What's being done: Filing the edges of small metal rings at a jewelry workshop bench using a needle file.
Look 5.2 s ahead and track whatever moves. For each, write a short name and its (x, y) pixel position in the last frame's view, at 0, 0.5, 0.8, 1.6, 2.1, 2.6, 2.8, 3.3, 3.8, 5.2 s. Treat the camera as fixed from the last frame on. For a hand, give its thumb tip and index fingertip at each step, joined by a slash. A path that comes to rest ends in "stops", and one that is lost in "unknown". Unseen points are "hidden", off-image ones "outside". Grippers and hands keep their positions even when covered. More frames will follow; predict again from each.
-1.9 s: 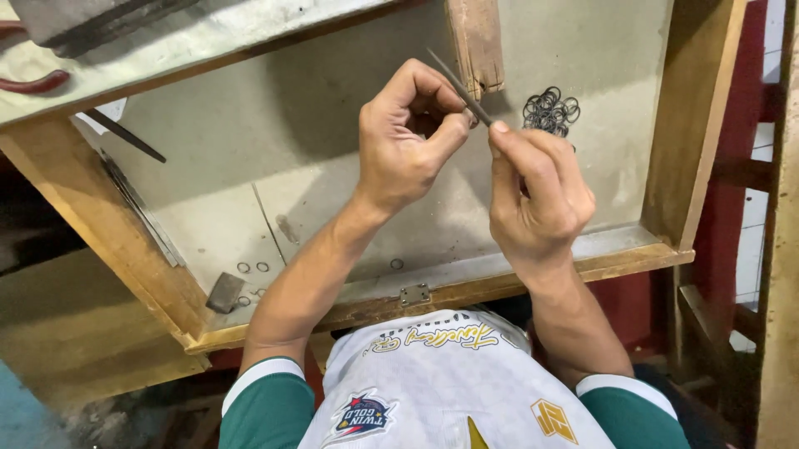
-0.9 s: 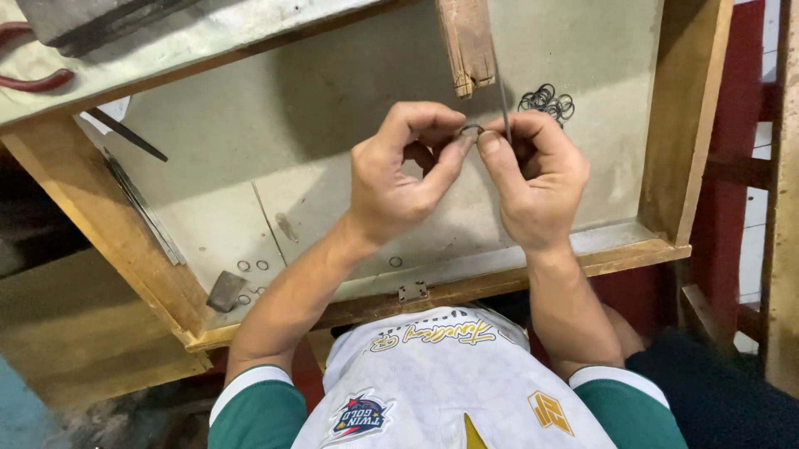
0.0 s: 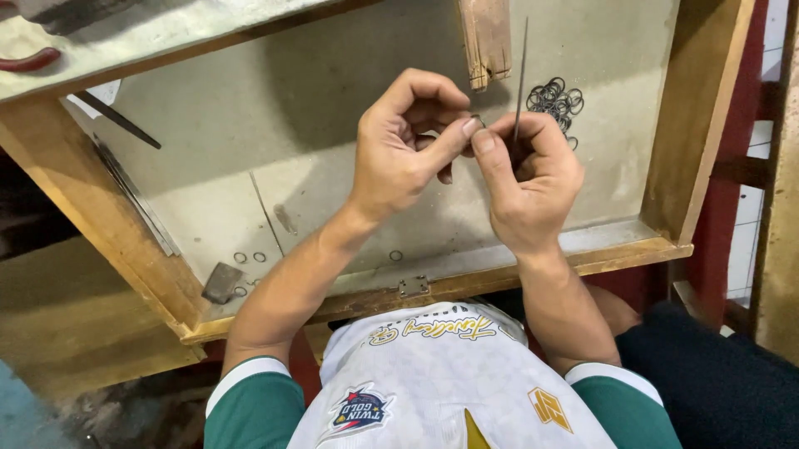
needle file: (518, 110) (510, 113) (534, 115) (495, 121) (505, 105) (493, 123) (495, 97) (493, 95) (488, 106) (489, 104)
small dark metal ring: (479, 126) (469, 124) (469, 104) (474, 107) stops
left hand: (475, 123)/(457, 109) (464, 125)/(458, 117) (473, 99)/(453, 91) (473, 101)/(458, 93) (475, 100)/(461, 93) (476, 102)/(460, 90) (478, 101)/(462, 92) (479, 102)/(460, 95) (472, 100)/(460, 93) (469, 100)/(457, 96)
right hand: (483, 132)/(493, 140) (475, 132)/(485, 138) (501, 136)/(507, 134) (511, 149)/(507, 135) (519, 138)/(516, 123) (506, 151)/(504, 137) (509, 131)/(502, 114) (510, 133)/(505, 114) (507, 143)/(504, 126) (511, 136)/(504, 121)

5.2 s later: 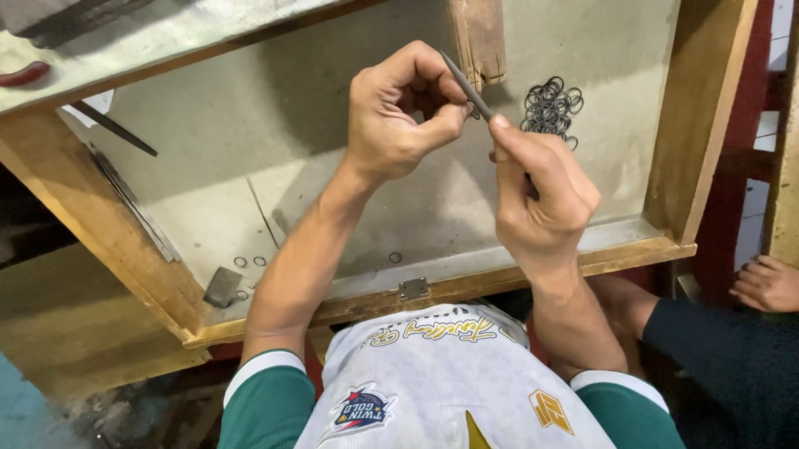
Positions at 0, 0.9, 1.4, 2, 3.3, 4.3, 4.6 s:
needle file: (483, 109) (503, 125) (501, 134) (482, 113) (478, 104) (470, 87) (484, 106)
right hand: (507, 140)/(499, 126) (524, 148)/(516, 138) (520, 155)/(510, 147) (498, 135)/(497, 125) (499, 129)/(495, 114) (503, 121)/(487, 109) (504, 139)/(499, 127)

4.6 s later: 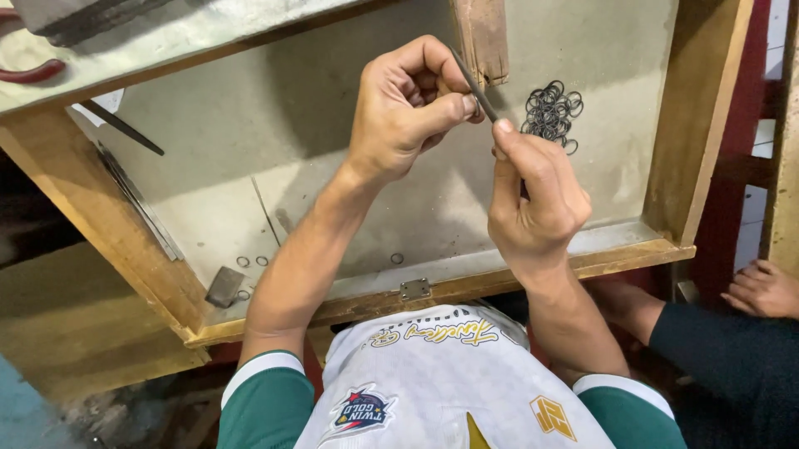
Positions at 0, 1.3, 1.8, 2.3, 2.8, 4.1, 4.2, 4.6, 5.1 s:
needle file: (488, 109) (530, 140) (543, 111) (515, 129) (504, 128) (484, 115) (491, 104) (491, 130) (492, 130)
small dark metal ring: (474, 107) hidden (404, 258) stops
small dark metal ring: hidden (530, 148) (495, 121) (482, 124) (473, 121) (467, 112) stops
left hand: (474, 101)/(455, 93) (416, 239)/(426, 228) (481, 131)/(477, 115) (468, 126)/(467, 122) (463, 124)/(458, 119) (473, 104)/(458, 99) stops
right hand: (507, 140)/(502, 128) (534, 147)/(535, 140) (503, 119)/(516, 118) (488, 134)/(531, 125) (479, 131)/(521, 125) (508, 136)/(497, 127) (509, 132)/(503, 121) (513, 153)/(503, 144) (506, 153)/(504, 145)

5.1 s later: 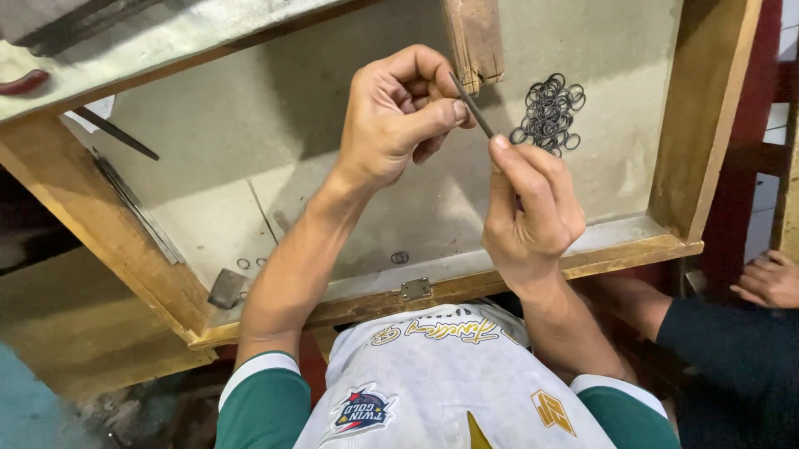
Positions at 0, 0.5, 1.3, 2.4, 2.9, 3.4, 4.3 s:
needle file: (487, 128) (489, 128) (478, 92) (472, 101) (466, 84) (509, 116) (488, 113)
right hand: (502, 152)/(499, 144) (503, 151)/(502, 141) (494, 125)/(497, 110) (488, 127)/(487, 114) (483, 111)/(485, 101) (523, 139)/(525, 131) (504, 129)/(505, 125)

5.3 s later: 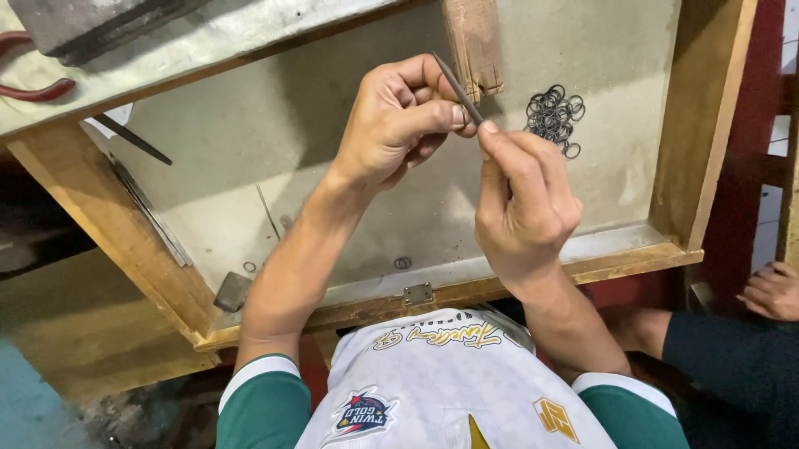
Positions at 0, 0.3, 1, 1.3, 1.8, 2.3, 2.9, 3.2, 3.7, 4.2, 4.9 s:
needle file: (473, 112) (472, 109) (474, 108) (473, 105) (494, 119) (502, 119) (527, 119) (509, 118) stops
small dark metal ring: (464, 116) (465, 117) (467, 117) (467, 115) (471, 113) (470, 110) (494, 144) (485, 150) (472, 134) (467, 125) (469, 118)
left hand: (466, 112)/(452, 108) (467, 111)/(449, 107) (469, 109)/(448, 108) (470, 107)/(447, 104) (468, 108)/(453, 108) (467, 107)/(452, 107) (490, 162)/(463, 139) (483, 147)/(483, 127) (463, 140)/(459, 123) (464, 128)/(452, 118) (469, 116)/(458, 112)
right hand: (496, 139)/(488, 130) (494, 139)/(489, 131) (491, 139)/(489, 130) (489, 132)/(489, 121) (516, 136)/(513, 130) (525, 130)/(520, 125) (507, 137)/(506, 136) (491, 147)/(481, 142) (478, 145)/(486, 148) (469, 137)/(478, 143) (519, 152)/(517, 112)

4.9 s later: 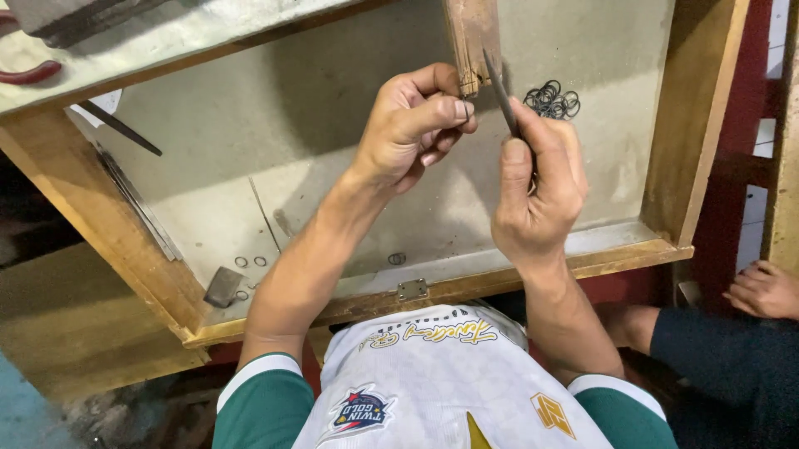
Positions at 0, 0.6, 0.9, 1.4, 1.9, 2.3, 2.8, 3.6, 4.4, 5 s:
needle file: (508, 112) (493, 122) (500, 109) (489, 106) (490, 112) (490, 122) (486, 112) (473, 100) (494, 121) (481, 112)
right hand: (517, 143)/(516, 104) (503, 135)/(507, 134) (515, 127)/(516, 124) (506, 126)/(506, 119) (504, 130)/(508, 128) (503, 140)/(506, 137) (504, 131)/(506, 127) (490, 120)/(492, 115) (504, 139)/(508, 131) (497, 131)/(499, 123)

